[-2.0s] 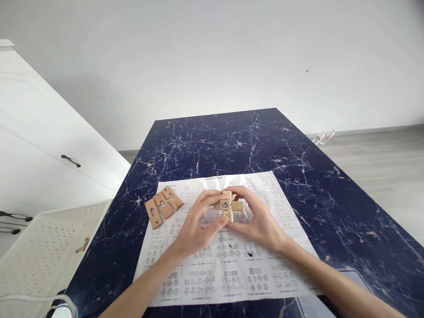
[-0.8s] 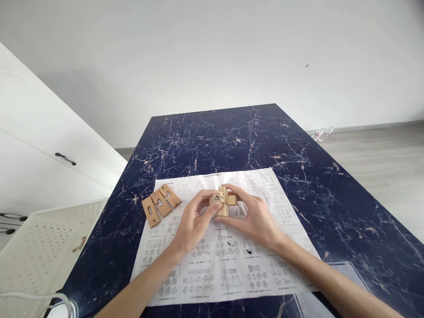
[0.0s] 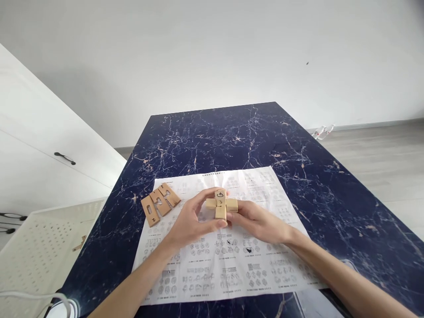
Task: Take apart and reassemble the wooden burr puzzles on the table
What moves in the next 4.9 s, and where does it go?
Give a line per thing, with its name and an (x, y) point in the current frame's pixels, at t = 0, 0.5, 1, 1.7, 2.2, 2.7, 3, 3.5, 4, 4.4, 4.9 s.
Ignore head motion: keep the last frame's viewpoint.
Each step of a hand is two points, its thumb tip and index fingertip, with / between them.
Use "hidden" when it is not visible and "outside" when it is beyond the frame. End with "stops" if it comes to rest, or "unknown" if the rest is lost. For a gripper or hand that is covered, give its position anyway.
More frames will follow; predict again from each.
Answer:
pale notched wooden block: (221, 210) (221, 216) (224, 227) (223, 215) (225, 217) (209, 200) (194, 181) (197, 190) (198, 192) (198, 195) (198, 199)
pale notched wooden block with circular mark: (220, 194) (219, 202) (223, 211) (215, 204) (216, 208) (219, 216) (218, 202) (221, 193) (223, 199) (225, 202) (208, 223)
pale notched wooden block: (227, 205) (228, 212) (233, 224) (230, 212) (233, 216) (227, 210) (230, 202) (232, 195) (219, 203) (215, 206) (191, 192)
left hand: (229, 223)/(226, 192) (228, 234)/(234, 201) (225, 252)/(244, 210) (226, 238)/(236, 209) (229, 244)/(239, 207) (209, 219)/(221, 186) (200, 186)/(193, 170) (209, 196)/(194, 186) (224, 215)/(225, 197) (221, 209)/(221, 202) (203, 186)/(201, 192)
right hand: (224, 213)/(223, 225) (223, 227)/(227, 231) (231, 239)/(239, 253) (225, 217)/(228, 237) (227, 219)/(228, 235) (222, 213)/(226, 229) (227, 207)/(221, 218) (230, 200)/(227, 213) (224, 200)/(223, 209) (224, 205)/(221, 210) (220, 224)/(210, 219)

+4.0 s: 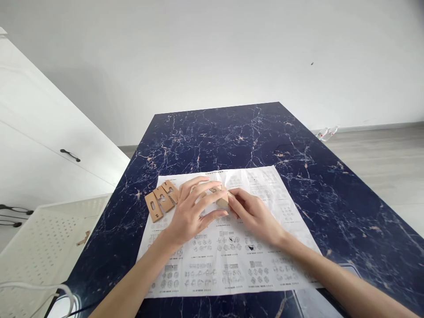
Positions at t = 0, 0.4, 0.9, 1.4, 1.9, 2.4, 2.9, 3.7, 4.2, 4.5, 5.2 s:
flat wooden piece with closed slot, marked 2: (154, 207) (154, 207) (154, 207) (154, 207) hidden hidden hidden hidden hidden (140, 216) (148, 220)
flat wooden piece with C-shaped slot, marked 3: (164, 199) (164, 199) (164, 199) (164, 203) (165, 206) (166, 209) (159, 216) hidden hidden hidden (158, 205)
flat wooden piece with C-shaped slot, marked 1: (172, 190) (172, 190) (172, 190) (171, 196) (171, 201) (171, 206) (157, 216) (167, 206) (172, 200) (171, 201) (167, 204)
pale notched wooden block: (200, 189) (201, 191) (201, 195) (201, 195) (201, 195) (181, 205) (165, 201) (176, 200) (181, 189) stops
pale notched wooden block with circular mark: (226, 196) (228, 200) (210, 219) (224, 189) (207, 187) (194, 185) (178, 189) (185, 192) (187, 184) stops
pale notched wooden block: (222, 200) (218, 202) (194, 189) (186, 194) (184, 195) (180, 192) (168, 196) (175, 198) (177, 189) (179, 188) (174, 191)
left hand: (227, 211)/(228, 194) (224, 206)/(224, 198) (206, 182)/(204, 189) (190, 180)/(182, 191) (175, 186)/(172, 182) (182, 210)/(178, 187) (175, 211)/(166, 187) (192, 210)/(174, 179) (190, 196)/(178, 175) (195, 193)/(185, 171) (171, 214)/(154, 187)
right hand: (227, 197)/(225, 206) (226, 202)/(224, 207) (222, 220)/(212, 216) (230, 196)/(231, 196) (212, 196)/(216, 193) (189, 204)/(184, 187) (180, 203)/(171, 185) unknown

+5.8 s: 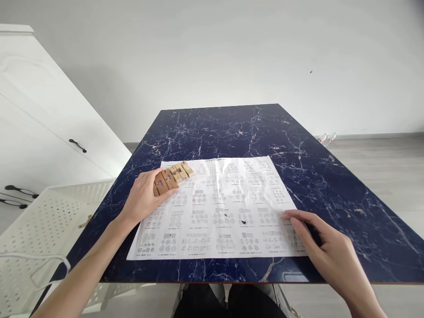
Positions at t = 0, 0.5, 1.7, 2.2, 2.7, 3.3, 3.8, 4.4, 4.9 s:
flat wooden piece with closed slot, marked 2: (156, 187) (149, 193) (235, 196) (229, 194) (225, 175) (226, 170) (220, 164) (224, 164) (222, 168)
flat wooden piece with C-shaped slot, marked 3: (162, 183) (156, 189) (256, 196) (244, 195) stops
flat wooden piece with C-shaped slot, marked 1: (170, 179) (165, 185) (258, 196) (256, 196) (253, 174) (242, 154) (232, 168) (234, 171) (230, 177)
left hand: (176, 190)/(164, 171) (171, 193)/(156, 173) (256, 219)/(247, 173) (238, 209)/(235, 178) (222, 190)/(234, 172) (219, 177)/(225, 167) (221, 171)/(219, 158) (223, 178)/(225, 161) (225, 171)/(227, 164)
right hand: (294, 222)/(287, 219) (295, 221)/(286, 218) (296, 218)/(285, 216) (257, 197)/(263, 197) (254, 178)/(263, 187) (244, 157)/(247, 171) (233, 171)/(242, 183) (233, 174)/(242, 187) (233, 173)/(234, 189)

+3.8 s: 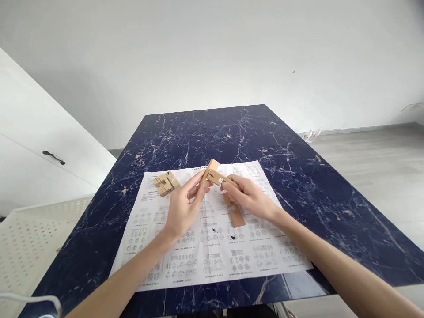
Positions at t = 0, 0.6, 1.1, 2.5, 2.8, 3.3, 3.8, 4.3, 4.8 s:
flat wooden piece with closed slot, marked 2: (207, 176) (211, 176) (210, 181) (203, 182) (203, 182) (204, 184) (206, 187) (213, 190) (219, 190)
flat wooden piece with C-shaped slot, marked 1: (221, 180) (223, 184) (219, 190) (215, 185) (214, 185) (215, 186) (212, 186) (206, 188) (210, 183)
left hand: (209, 184)/(206, 169) (211, 191)/(212, 173) (212, 186)/(215, 175) (206, 180)/(215, 180) (207, 182)/(216, 181) (207, 182)/(217, 183) (211, 186)/(218, 190) (217, 191)/(224, 196) (209, 189)/(219, 184)
right hand: (221, 184)/(232, 196) (221, 187)/(232, 200) (221, 187)/(224, 202) (219, 187)/(223, 202) (220, 189)/(224, 203) (220, 190)/(229, 205) (219, 190)/(228, 205) (216, 190)/(221, 204) (222, 189)/(232, 203)

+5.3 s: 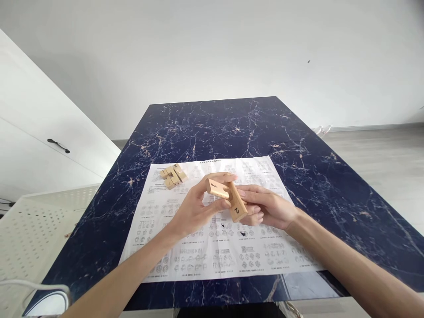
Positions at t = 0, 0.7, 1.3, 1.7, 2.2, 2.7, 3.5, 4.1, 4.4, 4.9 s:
flat wooden piece with closed slot, marked 2: (235, 201) (231, 201) (221, 182) (216, 176) (214, 175) (211, 169) (219, 171) (220, 174) (218, 178) (222, 183)
flat wooden piece with C-shaped slot, marked 3: (247, 211) (247, 211) (247, 211) (242, 206) (240, 207) (239, 190) (237, 165) (232, 173) (227, 177) (215, 183)
flat wooden piece with C-shaped slot, marked 1: (221, 190) (217, 204) (211, 189) (208, 186) (213, 184) (212, 177) (214, 182) (214, 187) (211, 191) (213, 193)
left hand: (234, 204)/(238, 180) (240, 213)/(226, 196) (227, 190)/(220, 179) (224, 183)/(216, 174) (222, 182)/(216, 171) (212, 176)/(211, 161) (211, 174)/(215, 169) (212, 175)/(216, 172) (210, 176)/(216, 174) (210, 176)/(222, 177)
right hand: (235, 192)/(243, 208) (232, 188)/(236, 215) (235, 173)/(240, 194) (227, 192)/(238, 189) (239, 193)/(235, 194) (244, 178)/(243, 178) (243, 167)/(241, 174) (239, 175)/(238, 186) (234, 176)/(235, 188) (224, 190)/(223, 190)

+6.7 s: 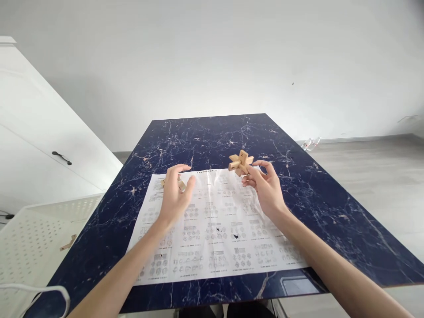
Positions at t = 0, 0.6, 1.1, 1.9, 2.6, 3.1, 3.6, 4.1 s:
flat wooden piece with closed slot, marked 2: (241, 163) (263, 164) (269, 170) stops
flat wooden piece with C-shaped slot, marked 3: (241, 163) (261, 164) (268, 170) stops
flat wooden piece with C-shaped slot, marked 1: (241, 163) (263, 164) (267, 168) stops
pale notched wooden block: hidden (174, 185) (191, 189) (218, 202) stops
pale notched wooden block with circular mark: (182, 185) (179, 184) (197, 188) (226, 201) (236, 184) (239, 176) (227, 178) (220, 186)
pale notched wooden block: (163, 184) (169, 190) (185, 193) (209, 201) (201, 185) (210, 188) (205, 190) (207, 186)
left hand: (192, 177)/(189, 169) (189, 191)/(177, 173) (205, 197)/(195, 176) (219, 218)/(215, 193) (207, 183)/(209, 173) (216, 192)/(217, 193) (212, 187)/(213, 189) (217, 195)/(219, 186)
right hand: (247, 166)/(253, 167) (261, 161)/(262, 164) (237, 178)/(236, 179) (221, 217)/(218, 192) (239, 175)/(235, 192) (239, 173)/(237, 182) (234, 178)/(229, 181) (229, 187)/(224, 190)

